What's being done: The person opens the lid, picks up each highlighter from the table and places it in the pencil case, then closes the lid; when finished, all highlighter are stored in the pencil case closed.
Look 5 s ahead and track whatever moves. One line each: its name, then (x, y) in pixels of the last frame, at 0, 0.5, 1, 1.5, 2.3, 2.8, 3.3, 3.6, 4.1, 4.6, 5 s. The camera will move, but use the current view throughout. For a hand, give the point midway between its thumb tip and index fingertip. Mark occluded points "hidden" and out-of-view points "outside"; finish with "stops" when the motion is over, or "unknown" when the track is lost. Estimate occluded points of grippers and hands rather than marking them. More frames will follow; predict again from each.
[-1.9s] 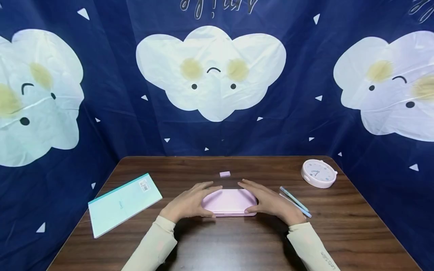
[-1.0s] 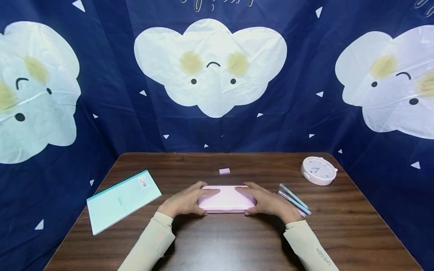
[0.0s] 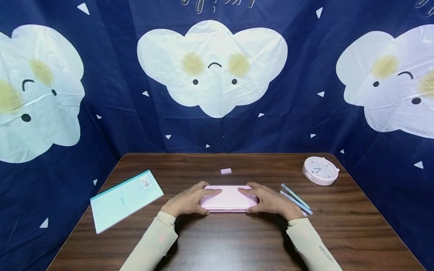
pink pencil case: (229, 199) (229, 198) (229, 199) (229, 199) (229, 198) (229, 197) (229, 196) (230, 194) (231, 192) stops
left hand: (209, 203) (209, 203) (209, 203) (210, 201) (208, 200) (205, 199) (204, 197) (203, 193) (202, 187) stops
right hand: (237, 201) (237, 200) (237, 200) (240, 197) (241, 193) (244, 186) (245, 180) (249, 179) (251, 176) (251, 171) (252, 168)

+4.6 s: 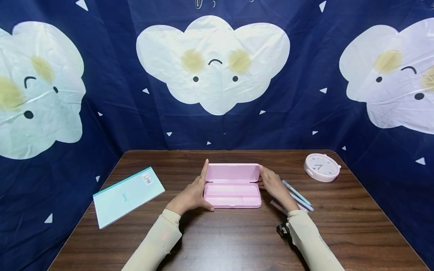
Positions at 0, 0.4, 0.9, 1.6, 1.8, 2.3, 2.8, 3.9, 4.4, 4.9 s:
mint green highlighter: (297, 193) (297, 193) (297, 193) (297, 193) (297, 193) (296, 191) (296, 191) (281, 183) (260, 183) (234, 185)
right hand: (252, 169) (253, 165) (281, 173) (297, 194) (297, 195) (297, 195) (297, 196) (282, 186) (256, 184) (233, 187)

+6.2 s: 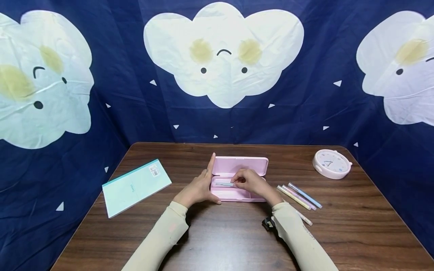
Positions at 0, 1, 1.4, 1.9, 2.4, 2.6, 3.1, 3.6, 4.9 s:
blue highlighter: (305, 196) (305, 196) (305, 196) (305, 196) (305, 196) (305, 196) (305, 195) (305, 194) (273, 184)
right hand: (228, 185) (233, 182) (253, 182) (285, 185) (308, 194) (308, 196) (306, 199) (307, 200) (271, 185)

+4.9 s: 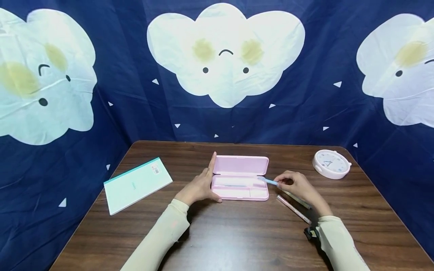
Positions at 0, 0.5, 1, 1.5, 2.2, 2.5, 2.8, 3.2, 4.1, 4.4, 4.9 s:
blue highlighter: (273, 183) (247, 179) (233, 180) stops
right hand: (271, 184) (245, 180) (230, 181) (230, 181) (228, 181) (234, 178) (245, 178) (268, 180) (302, 197) stops

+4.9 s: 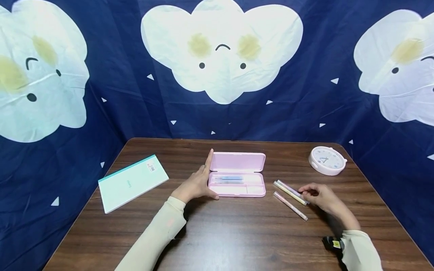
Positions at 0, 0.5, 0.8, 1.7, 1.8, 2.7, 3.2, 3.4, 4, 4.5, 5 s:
purple highlighter: (294, 191) (294, 189) (292, 184) (268, 180) (264, 181) (230, 178) stops
right hand: (297, 196) (296, 195) (294, 190) (268, 184) (264, 184) (230, 181) (229, 180) (228, 179) (230, 176) (246, 176) (270, 180)

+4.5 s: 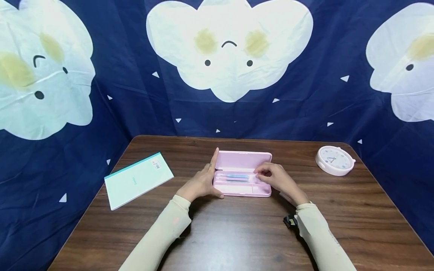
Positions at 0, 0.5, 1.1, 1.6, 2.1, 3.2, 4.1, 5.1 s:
yellow highlighter: (296, 194) (296, 194) (296, 194) (296, 193) (296, 191) (274, 183) (240, 179) (238, 179)
right hand: (252, 176) (276, 180) (302, 196) (300, 200) (301, 198) (273, 186) (240, 180) (237, 178)

